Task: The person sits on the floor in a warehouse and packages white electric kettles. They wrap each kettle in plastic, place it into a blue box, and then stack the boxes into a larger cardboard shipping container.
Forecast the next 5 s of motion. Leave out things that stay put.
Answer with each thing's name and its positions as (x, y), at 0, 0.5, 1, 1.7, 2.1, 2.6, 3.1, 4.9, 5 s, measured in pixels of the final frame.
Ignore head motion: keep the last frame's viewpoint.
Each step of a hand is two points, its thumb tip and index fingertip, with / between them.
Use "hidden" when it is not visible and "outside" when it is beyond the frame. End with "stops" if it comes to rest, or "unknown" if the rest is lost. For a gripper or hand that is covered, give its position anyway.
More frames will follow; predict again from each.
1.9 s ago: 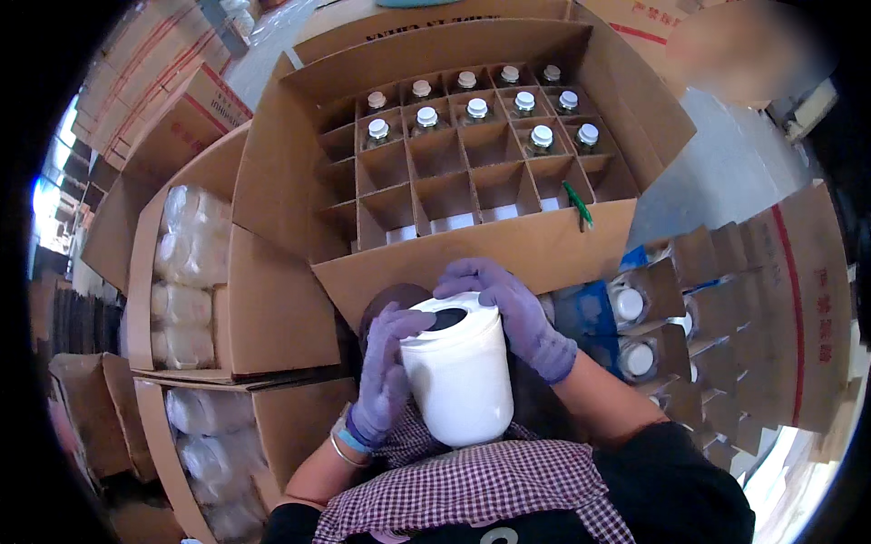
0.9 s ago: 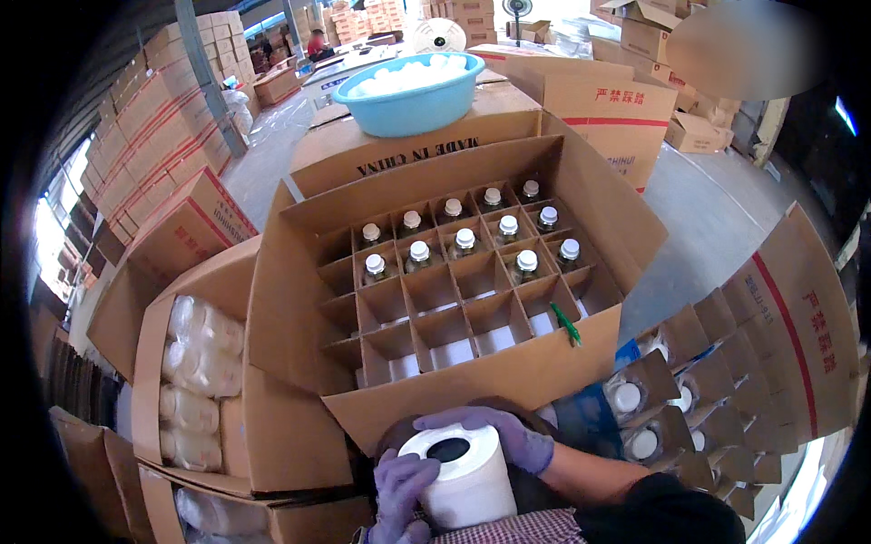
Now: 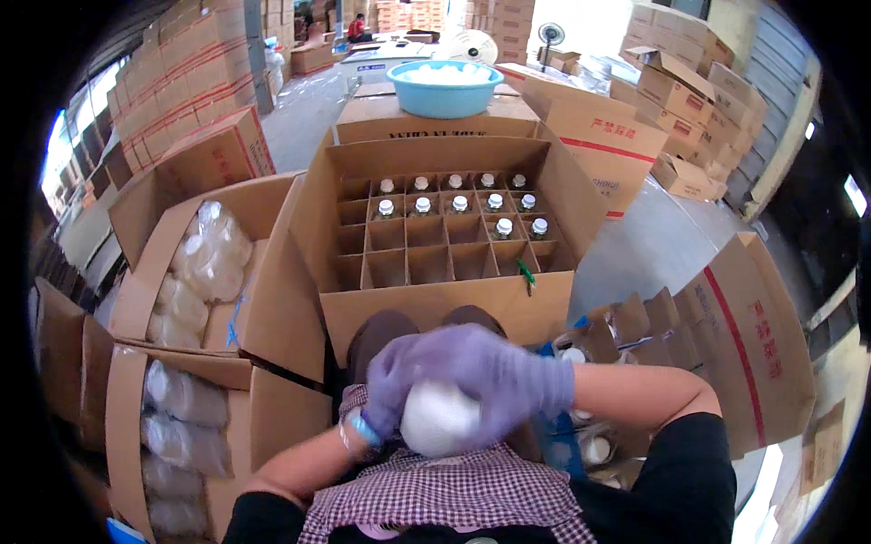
white electric kettle: (442, 412) (440, 409) (438, 357) (468, 420) (458, 426) (440, 358) (429, 351) stops
small green-handled tool: (527, 277) (527, 277) (533, 270) (494, 350) (516, 291) (537, 229) hidden (523, 271) (523, 271)
clear plastic bag: hidden hidden hidden hidden hidden hidden hidden (385, 230) (405, 269)
left hand: (424, 363)/(438, 347) (422, 414)/(431, 370) (414, 378)/(410, 342) (431, 398)/(467, 374) (437, 404)/(469, 375) (424, 369)/(416, 345) (284, 362)/(266, 337) (354, 266)/(353, 258) (377, 285)/(374, 289)
right hand: (457, 428)/(413, 386) (471, 422)/(416, 361) (527, 271)/(543, 268) (544, 407)/(525, 407) (526, 424)/(513, 416) (528, 233)/(523, 237) (534, 264)/(543, 260) (451, 257)/(449, 247) (459, 297)/(461, 288)

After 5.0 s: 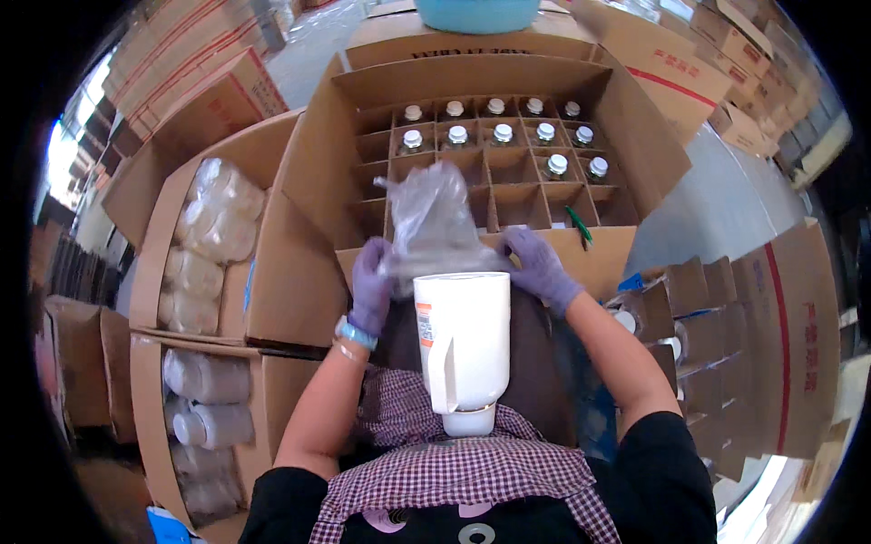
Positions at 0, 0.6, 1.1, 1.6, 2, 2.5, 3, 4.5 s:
white electric kettle: (464, 347) (507, 325) (661, 480) (637, 522) (630, 487) (638, 507) (638, 507) hidden
clear plastic bag: (435, 228) (494, 307) (656, 493) (634, 525) (629, 487) (635, 505) (635, 505) hidden
left hand: (399, 252)/(396, 255) (453, 335)/(451, 337) (619, 446)/(639, 437) (562, 324)/(573, 323) (627, 490)/(640, 484) (587, 518)/(602, 511) (614, 490)/(648, 490) (608, 503)/(638, 498)
right hand: (502, 259)/(505, 250) (488, 442)/(550, 373) (654, 540)/(654, 514) (630, 536)/outside (628, 482)/(639, 485) (624, 493)/(645, 517) (623, 486)/(641, 512) (623, 527)/(627, 521)

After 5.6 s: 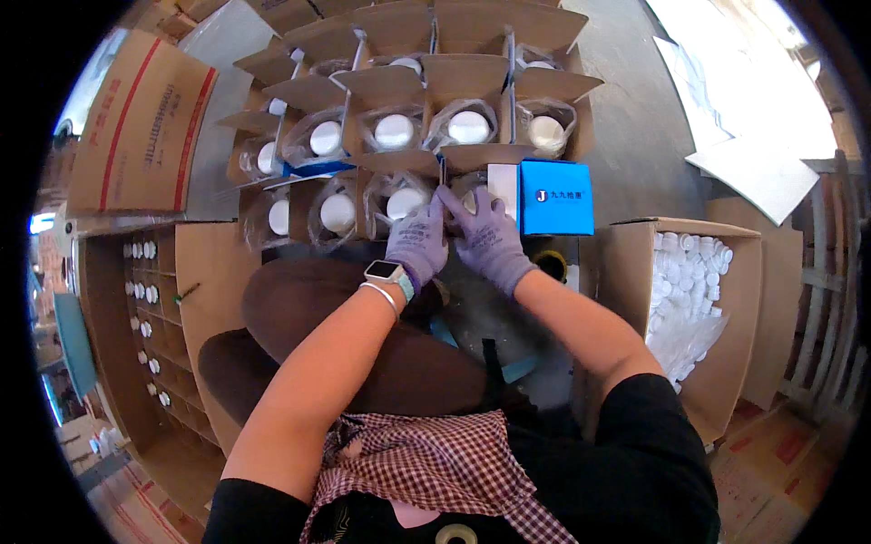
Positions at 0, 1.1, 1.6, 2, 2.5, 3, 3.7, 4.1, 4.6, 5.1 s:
left hand: (440, 234)/(437, 193) (504, 229)/(504, 193) (482, 237)/(500, 189) (473, 228)/(497, 191) (484, 244)/(500, 194) (453, 208)/(449, 184) (375, 202)/(354, 165) (355, 205)/(346, 166) (366, 199)/(364, 152) (351, 167)/(372, 169)
right hand: (465, 242)/(444, 192) (520, 212)/(513, 194) (516, 240)/(514, 220) (515, 242)/(513, 225) (517, 242)/(514, 225) (486, 217)/(474, 189) (415, 226)/(385, 192) (397, 230)/(369, 194) (401, 228)/(374, 199) (410, 219)/(395, 199)

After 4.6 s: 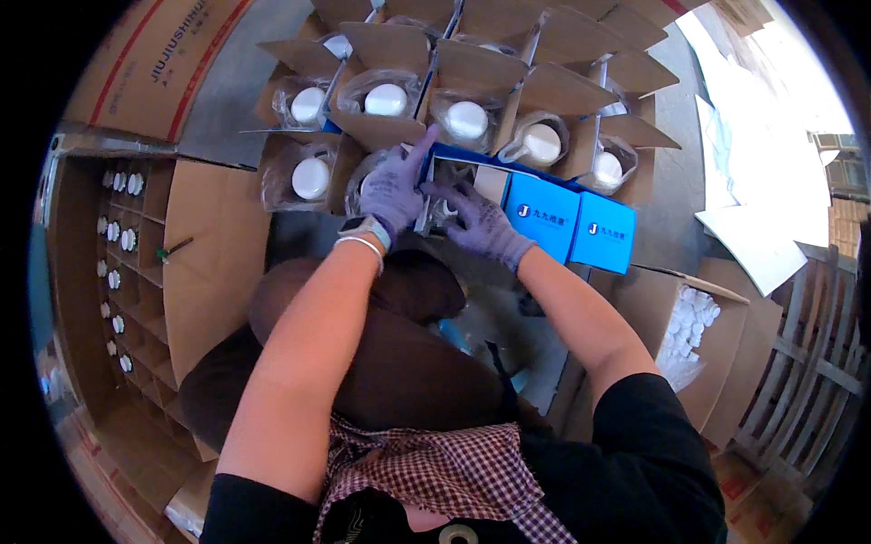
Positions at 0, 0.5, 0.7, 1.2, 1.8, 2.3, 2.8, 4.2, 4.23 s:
left hand: (418, 183)/(434, 132) (418, 144)/(432, 152) (452, 192)/(447, 182) (431, 221)/(465, 184) (442, 248)/(461, 188) (372, 201)/(356, 196) (410, 205)/(391, 175) (341, 266)/(340, 254) (338, 263)/(337, 252)
right hand: (449, 223)/(429, 185) (454, 215)/(441, 189) (475, 191)/(463, 184) (473, 243)/(465, 209) (458, 251)/(455, 215) (392, 201)/(348, 165) (388, 191)/(367, 165) (385, 221)/(359, 190) (383, 223)/(358, 191)

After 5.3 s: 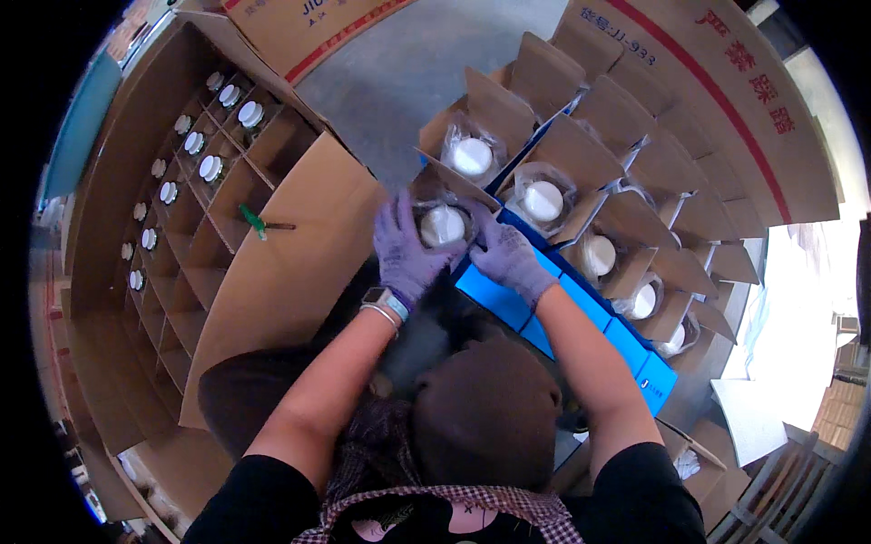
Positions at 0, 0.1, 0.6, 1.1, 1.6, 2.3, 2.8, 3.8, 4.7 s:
left hand: (461, 243)/(408, 190) (467, 254)/(413, 198) (450, 252)/(439, 225) (390, 234)/(389, 230) (395, 231)/(395, 232) (399, 234)/(395, 233) (450, 187)/(413, 131) (417, 137)/(411, 118) (424, 153)/(413, 140)
right hand: (470, 242)/(470, 200) (473, 248)/(482, 202) (503, 210)/(508, 203) (425, 266)/(422, 211) (426, 260)/(416, 223) (424, 267)/(420, 225) (484, 188)/(487, 162) (449, 165)/(456, 136) (422, 189)/(443, 145)

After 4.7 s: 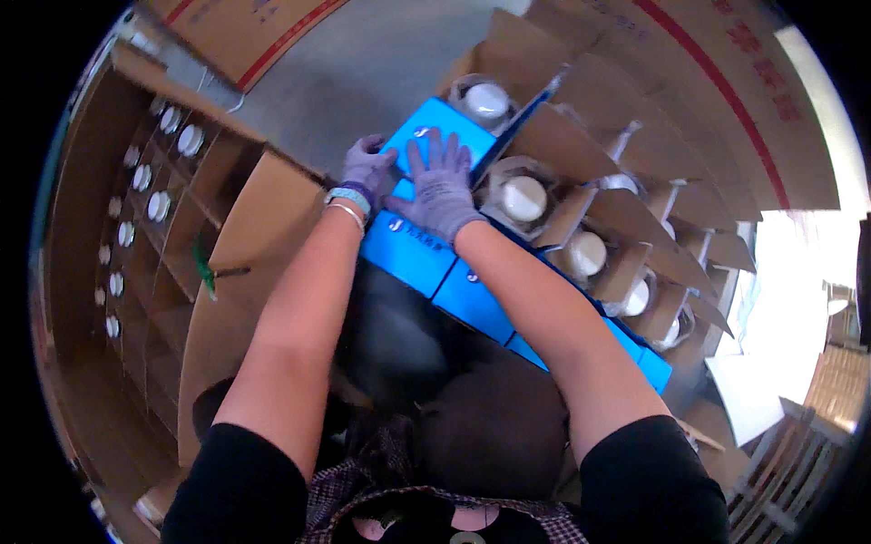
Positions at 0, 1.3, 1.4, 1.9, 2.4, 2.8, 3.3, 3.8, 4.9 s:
left hand: (395, 151)/(383, 137) (525, 216)/(525, 182) (513, 201)/(512, 173) (474, 203)/(494, 175) (461, 210)/(484, 193) (492, 233)/(514, 194) (582, 252)/(608, 199) (570, 239)/(577, 204) (561, 287)/(605, 257)
right hand: (395, 194)/(415, 143) (590, 166)/(598, 140) (564, 199)/(571, 177) (520, 223)/(520, 191) (502, 251)/(511, 212) (535, 278)/(555, 241) (566, 314)/(599, 279) (545, 302)/(568, 261) (566, 327)/(595, 294)

